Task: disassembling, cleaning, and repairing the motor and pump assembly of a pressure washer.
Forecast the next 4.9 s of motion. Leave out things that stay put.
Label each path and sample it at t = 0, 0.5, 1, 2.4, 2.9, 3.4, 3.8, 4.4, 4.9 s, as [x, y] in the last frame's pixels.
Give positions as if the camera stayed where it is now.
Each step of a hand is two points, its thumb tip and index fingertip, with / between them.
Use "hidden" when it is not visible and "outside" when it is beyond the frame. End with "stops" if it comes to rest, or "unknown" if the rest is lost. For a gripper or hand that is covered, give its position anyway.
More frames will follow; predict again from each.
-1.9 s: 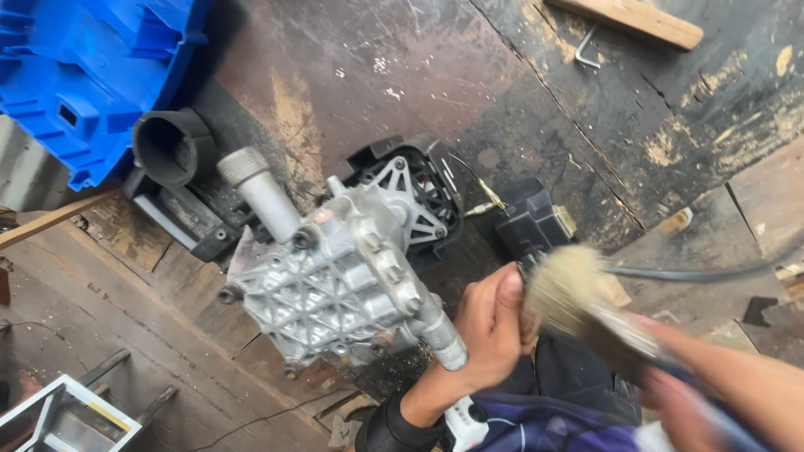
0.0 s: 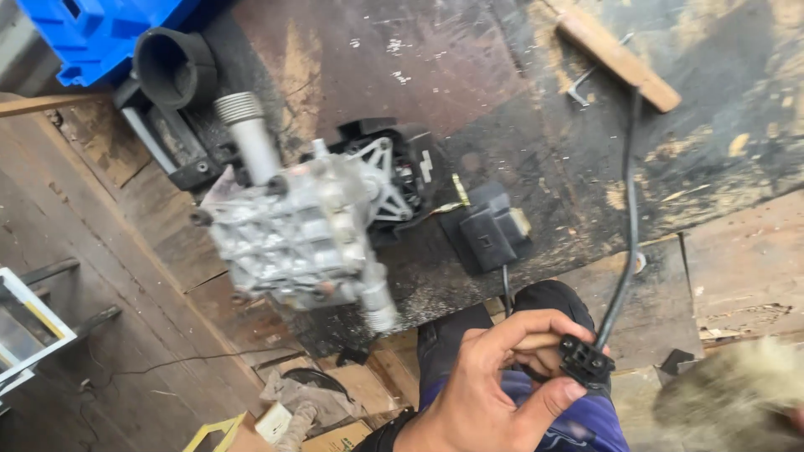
paintbrush with blue and yellow handle: hidden [757, 349] [750, 261] [665, 233] stops
silver pump and motor assembly: [301, 232] [301, 232] [301, 232] [301, 232] [301, 232] [301, 232] [301, 232] [301, 232] [344, 310]
black plastic motor cover: [404, 169] [404, 169] [404, 169] [404, 169] [404, 169] [404, 169] [404, 169] [404, 169] [428, 220]
black switch box: [487, 230] [487, 230] [487, 230] [487, 230] [487, 230] [487, 230] [501, 246] [489, 211] [503, 303]
black power cord with strain relief: [587, 360] [602, 302] [692, 235] [642, 375] [668, 159] stops
left hand: [581, 384]/[584, 336] [614, 323]/[597, 278] [720, 262]/[691, 231] outside outside/[391, 432] [369, 379]/[366, 354] [360, 374]/[354, 353] [397, 322]/[398, 308] [420, 350]/[409, 324]

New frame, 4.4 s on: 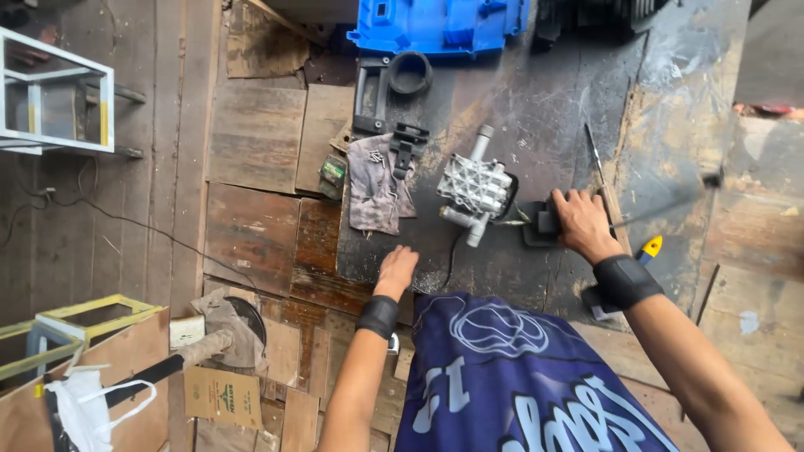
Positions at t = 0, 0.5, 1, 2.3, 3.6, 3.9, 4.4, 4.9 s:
silver pump and motor assembly: [475, 188] [488, 187] [475, 183] [488, 146] [524, 144] [523, 143] [525, 142] [513, 152]
black plastic motor cover: [505, 191] [509, 204] hidden [495, 206] [515, 200] [512, 201] [534, 185] [557, 194]
black switch box: [543, 222] [514, 275] stops
thin black cable with microswitch: [452, 257] [452, 257] [441, 257] [355, 282] [409, 246] [414, 242] [438, 256] [426, 267]
left hand: [405, 268]/[411, 260] [416, 289]/[421, 268] [410, 300]/[407, 290] [317, 344]/[321, 342] [363, 303]/[376, 298] [366, 298]/[380, 291] [372, 315]/[386, 307] [393, 309]/[410, 301]
right hand: [561, 236]/[556, 193] [491, 228]/[507, 167] [462, 209]/[492, 167] [482, 183]/[500, 170] [539, 182]/[553, 161] [517, 179]/[579, 160] [515, 195]/[555, 147] [470, 200]/[469, 184]

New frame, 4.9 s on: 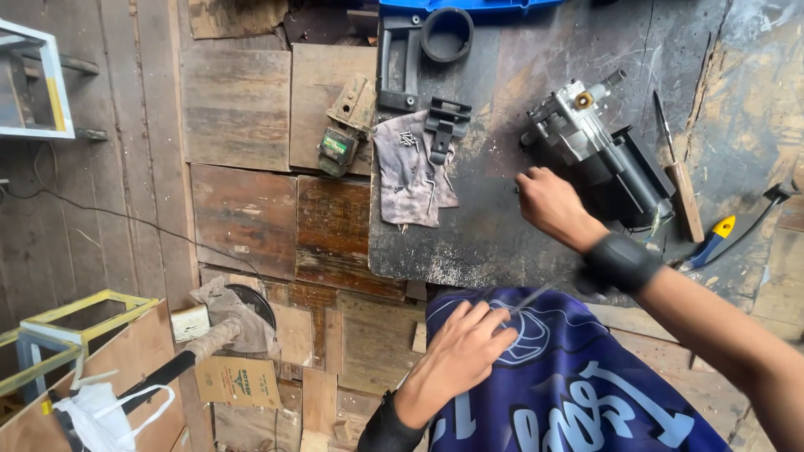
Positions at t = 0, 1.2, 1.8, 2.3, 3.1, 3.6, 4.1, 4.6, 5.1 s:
silver pump and motor assembly: [580, 132] [580, 132] [580, 132] [580, 132] [580, 132] [580, 132] [587, 133] [571, 138] [568, 120]
black plastic motor cover: [628, 182] [628, 182] [628, 182] [628, 182] [628, 182] [628, 182] [628, 182] [627, 182] [622, 163]
thin black cable with microswitch: [530, 299] [559, 229] stops
small dark screw: hidden hidden [680, 206] [688, 220] [759, 266] [689, 282] hidden hidden hidden
left hand: [488, 342]/[508, 334] [524, 218]/[538, 196] [528, 203]/[532, 201] [611, 185]/[612, 175] [781, 277]/[793, 263] [692, 280]/[711, 279] [592, 156]/[623, 84] [640, 216]/[647, 189] [634, 205]/[648, 181]
right hand: [531, 190]/[528, 172] [585, 203]/[587, 190] [694, 210]/[690, 197] [694, 226]/[692, 215] [745, 269]/[732, 260] [675, 286]/[665, 279] [685, 231]/[687, 222] [677, 222]/[683, 214] [687, 221]/[697, 211]

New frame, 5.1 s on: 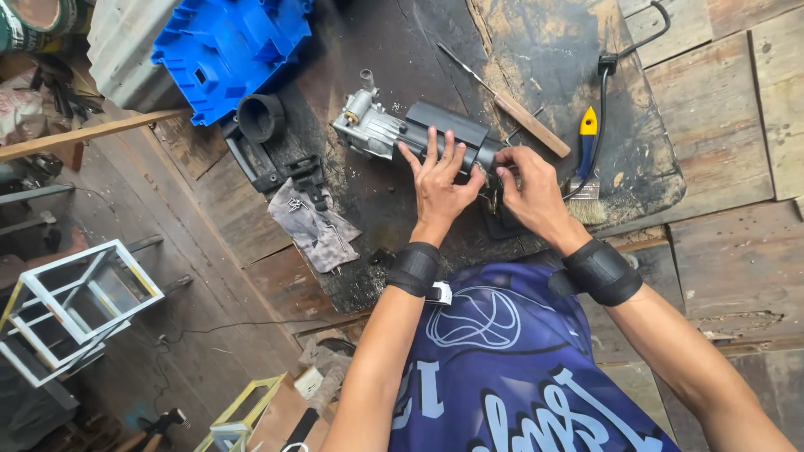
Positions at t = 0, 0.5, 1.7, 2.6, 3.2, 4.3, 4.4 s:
silver pump and motor assembly: [381, 133] [378, 130] [397, 144] [398, 66] [368, 60] [343, 55] [352, 54]
black plastic motor cover: [446, 138] [445, 141] [479, 168] [440, 118] [429, 132] [419, 137] [421, 143]
black switch box: [505, 216] [505, 216] [546, 223] [506, 121] [517, 180] stops
left hand: [476, 169]/[468, 145] [466, 174]/[457, 138] [451, 195]/[489, 139] [448, 161]/[417, 78] [450, 161]/[484, 114] [456, 177]/[454, 126] [469, 193]/[454, 136]
right hand: [501, 171]/[501, 158] [506, 180]/[510, 167] [554, 236]/[552, 225] [531, 153]/[535, 141] [573, 120]/[577, 113] [345, 77]/outside [353, 79]/outside

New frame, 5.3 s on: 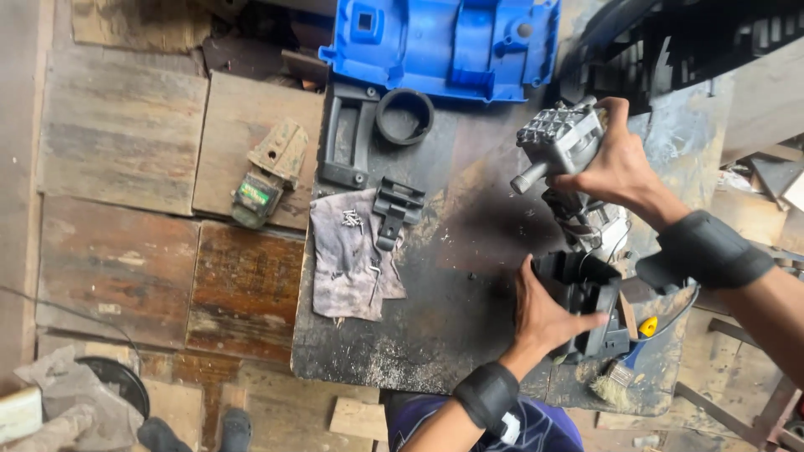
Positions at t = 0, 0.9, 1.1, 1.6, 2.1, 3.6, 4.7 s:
silver pump and motor assembly: [572, 163] outside outside outside outside [776, 436] outside
black plastic motor cover: [578, 289] [629, 336] [640, 358] [647, 387] [620, 372] [577, 348] [589, 361]
left hand: [603, 316]/[524, 254] [650, 377]/[622, 333] [663, 401]/[656, 374] [660, 427]/[663, 375] [631, 408]/[627, 350] [583, 396]/[583, 324] [562, 388]/[589, 321]
right hand: [559, 180]/[599, 105] outside outside outside outside outside outside

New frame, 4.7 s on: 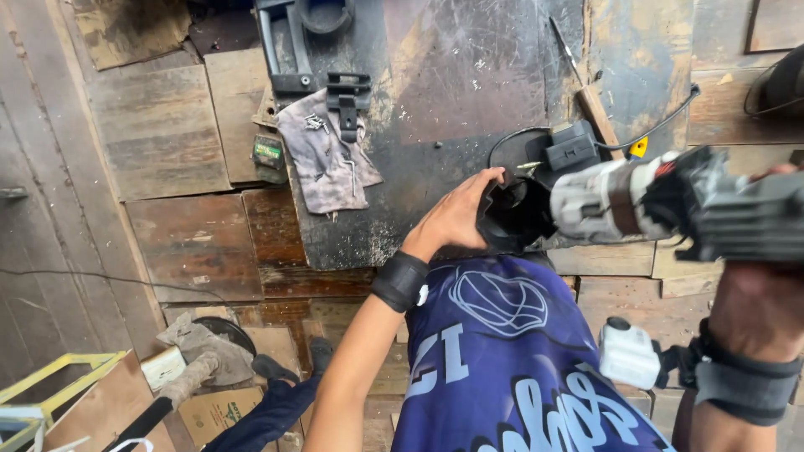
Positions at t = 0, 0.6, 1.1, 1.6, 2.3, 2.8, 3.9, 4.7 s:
silver pump and motor assembly: [697, 203] [702, 206] [707, 209] [662, 213] [673, 177] [652, 198] [589, 158] [591, 147]
black plastic motor cover: [515, 211] [547, 205] [539, 209] [528, 200] [517, 196] [518, 197] [494, 190] [490, 173]
left hand: [498, 245]/[504, 172] [540, 252]/[531, 159] [532, 256]/[544, 160] [534, 250]/[536, 153] [518, 246]/[523, 153] [519, 245]/[534, 154] [509, 228]/[485, 150] [512, 203]/[492, 135]

